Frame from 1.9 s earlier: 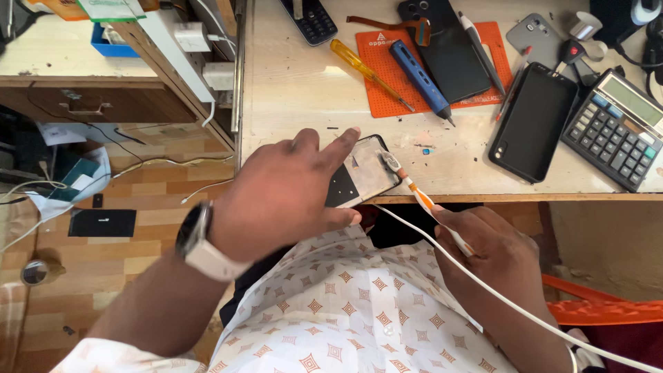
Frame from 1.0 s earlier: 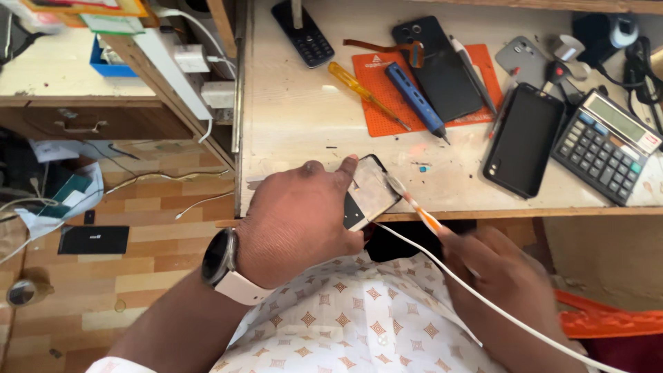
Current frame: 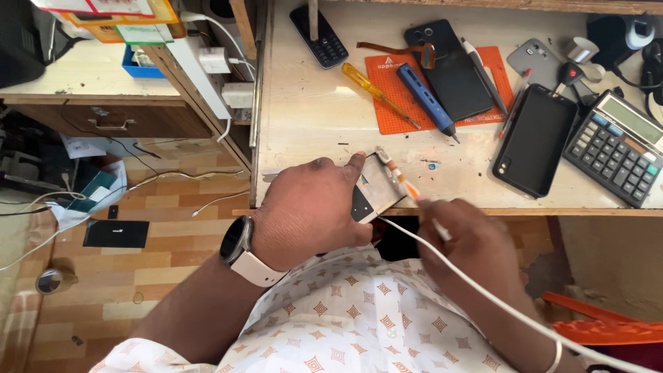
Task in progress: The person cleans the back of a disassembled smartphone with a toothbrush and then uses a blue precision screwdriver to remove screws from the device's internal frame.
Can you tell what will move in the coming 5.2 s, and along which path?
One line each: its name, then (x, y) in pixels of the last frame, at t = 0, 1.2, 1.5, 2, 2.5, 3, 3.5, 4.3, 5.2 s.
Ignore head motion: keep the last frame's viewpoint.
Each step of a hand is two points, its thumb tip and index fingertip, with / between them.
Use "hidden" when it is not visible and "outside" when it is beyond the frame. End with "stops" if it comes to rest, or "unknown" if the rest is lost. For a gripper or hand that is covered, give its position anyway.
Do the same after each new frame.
disassembled smartphone frame: (375, 190) (382, 189) (380, 188) (391, 177) (403, 239) (383, 231) (362, 205) (349, 228) (342, 197)
orange and white toothbrush: (412, 192) (444, 213) (423, 197) (446, 156) (420, 171) (407, 174) (411, 204) (401, 190) (411, 220)
left hand: (374, 240)/(353, 154) (377, 238)/(354, 157) (372, 237)/(353, 156) (374, 185)/(354, 127) (386, 211)/(392, 170) (362, 172)/(375, 140) (343, 155)/(355, 146) (342, 167)/(371, 167) (309, 153)/(329, 138)
right hand: (420, 226)/(417, 207) (455, 248)/(458, 226) (438, 234)/(431, 210) (439, 191)/(421, 185) (434, 209)/(410, 214) (420, 205)/(410, 222) (436, 249)/(427, 206) (426, 243)/(407, 191) (450, 268)/(424, 218)

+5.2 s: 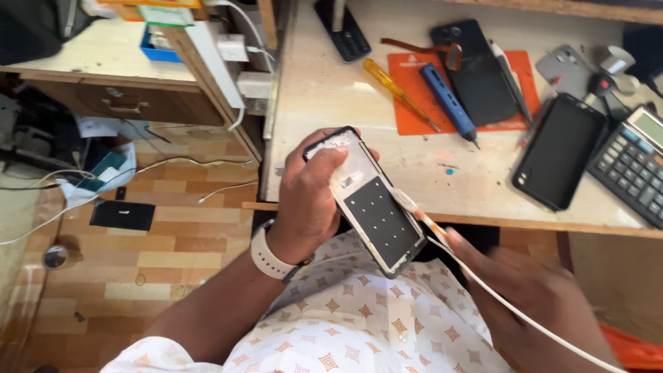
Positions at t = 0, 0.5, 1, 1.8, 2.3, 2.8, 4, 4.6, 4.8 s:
disassembled smartphone frame: (367, 201) (372, 218) (373, 220) (370, 210) (365, 198) (371, 207) (369, 200) (356, 195) (356, 193)
orange and white toothbrush: (435, 229) (416, 198) (417, 200) (406, 187) (425, 213) (405, 175) (513, 242) (489, 226) (450, 229)
left hand: (337, 152)/(358, 138) (354, 162)/(370, 152) (356, 163)/(374, 160) (342, 154)/(355, 139) (333, 149)/(351, 135) (348, 157)/(368, 148) (330, 151)/(351, 134) (319, 132)/(350, 138) (312, 128)/(347, 141)
right hand: (472, 283)/(450, 229) (444, 256)/(430, 205) (435, 253)/(425, 200) (431, 239)/(416, 188) (454, 265)/(440, 217) (432, 227)/(411, 176) (547, 286)/(525, 237) (510, 269)/(506, 228) (469, 265)/(471, 231)

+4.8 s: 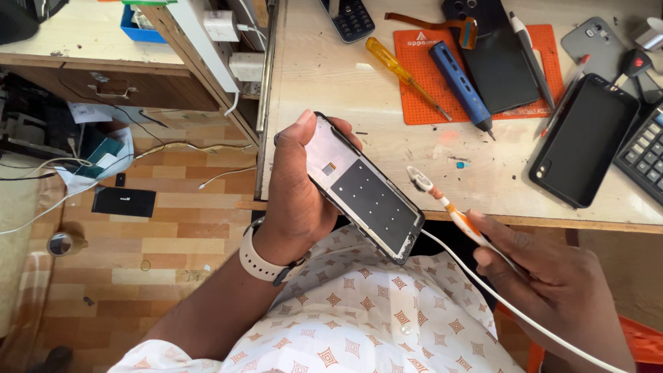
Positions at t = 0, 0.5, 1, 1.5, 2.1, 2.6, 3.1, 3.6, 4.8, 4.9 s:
disassembled smartphone frame: (354, 188) (362, 195) (375, 203) (356, 215) (360, 118) (376, 127) (350, 112) (365, 121) (371, 147) (368, 145)
orange and white toothbrush: (461, 221) (428, 209) (423, 208) (421, 235) (601, 158) (462, 39) (426, 23) (440, 29) outside (423, 2)
left hand: (302, 115)/(343, 129) (310, 124)/(354, 137) (311, 129)/(366, 142) (295, 148)/(341, 159) outside/(349, 27) (243, 61)/(331, 40) (307, 100)/(303, 42) (346, 139)/(325, 42) (291, 91)/(330, 85) (292, 91)/(325, 83)
right hand: (483, 260)/(485, 222) (455, 248)/(444, 209) (458, 263)/(446, 215) (449, 273)/(427, 226) (613, 202)/(598, 179) (473, 105)/(422, 86) (431, 75)/(395, 57) (432, 93)/(406, 69) (422, 31)/(430, 50) (409, 38)/(411, 35)

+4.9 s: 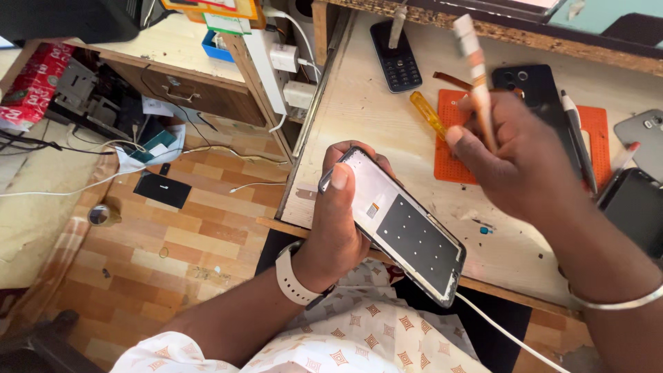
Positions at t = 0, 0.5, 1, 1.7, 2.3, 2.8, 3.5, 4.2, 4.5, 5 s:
disassembled smartphone frame: (398, 227) (392, 226) (389, 223) (380, 215) (397, 219) (401, 248) (405, 267) (400, 234) (405, 226) (409, 225)
orange and white toothbrush: (482, 102) (424, 170) (411, 160) (428, 180) (409, 155) (436, 161) (414, 173) (470, 189) (520, 131) (507, 161)
left hand: (337, 164)/(370, 155) (320, 153)/(369, 143) (313, 157)/(360, 145) (300, 158)/(347, 142) (331, 157)/(374, 148) (344, 154)/(396, 160) (375, 166)/(417, 181) (371, 186)/(380, 158) (358, 175)/(371, 157) (336, 173)/(365, 157)
right hand: (460, 132)/(463, 125) (416, 172)/(462, 190) (411, 169)/(463, 186) (430, 185)/(479, 190) (422, 165)/(475, 180) (437, 167)/(458, 165) (430, 179)/(457, 173) (472, 188)/(511, 193) (533, 111)/(507, 160) (485, 212)/(467, 190)

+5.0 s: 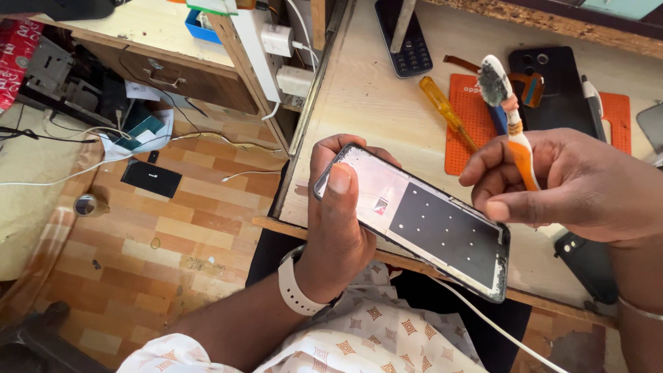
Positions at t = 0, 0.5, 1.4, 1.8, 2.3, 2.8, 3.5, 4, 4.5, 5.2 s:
disassembled smartphone frame: (413, 221) (432, 220) (434, 234) (411, 225) (406, 228) (405, 226) (414, 241) (410, 244) stops
orange and white toothbrush: (519, 150) (508, 149) (500, 161) (484, 132) (460, 159) (453, 173) (456, 229) (437, 222) (397, 211) (418, 216)
left hand: (335, 166)/(366, 146) (377, 187)/(380, 149) (348, 234)/(360, 144) (373, 205)/(392, 191) (383, 209)/(391, 189) (363, 268)/(365, 180) (366, 281)/(365, 218) (365, 283)/(364, 226) (365, 276)/(363, 227) (364, 278)/(362, 231)
right hand: (494, 205)/(474, 181) (488, 208)/(474, 193) (480, 213)/(468, 206) (488, 163)/(470, 171) (482, 185)/(451, 147) (469, 193)/(438, 157) (468, 244)/(449, 207) (454, 236)/(440, 213) (416, 226)/(406, 210) (433, 232)/(422, 215)

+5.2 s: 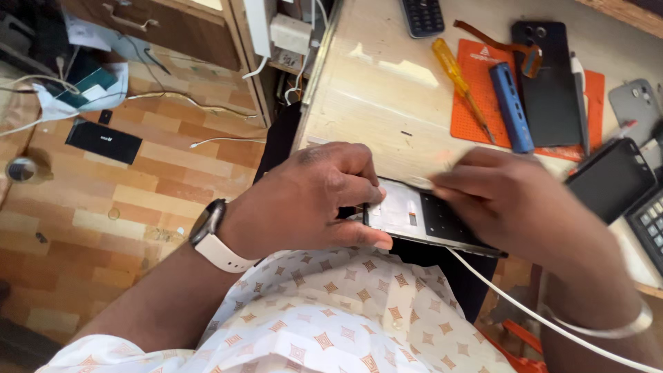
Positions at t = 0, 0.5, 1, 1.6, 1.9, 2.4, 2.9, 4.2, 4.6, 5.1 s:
disassembled smartphone frame: (427, 216) (418, 214) (424, 217) (427, 215) (419, 213) (416, 217) (424, 217) (446, 224) (446, 226) (440, 225)
orange and white toothbrush: (430, 186) (394, 180) (413, 185) (437, 188) (421, 186) (401, 184) (404, 183) (597, 93) stops
blue precision screwdriver: (511, 108) (511, 108) (511, 108) (511, 108) (511, 108) (511, 108) (511, 108) (511, 108) (523, 108) (561, 203)
left hand: (382, 253)/(375, 203) (382, 250)/(376, 198) (381, 249)/(374, 197) (381, 249)/(371, 200) (378, 251)/(370, 200) (380, 252)/(370, 203) (382, 253)/(375, 201) (383, 272)/(381, 208) stops
right hand: (446, 203)/(433, 185) (419, 202)/(407, 187) (433, 201)/(420, 185) (470, 207)/(442, 183) (441, 201)/(423, 183) (424, 202)/(413, 188) (425, 202)/(412, 187) (546, 142)/(582, 116) (511, 156)/(533, 123) (473, 215)/(489, 194)

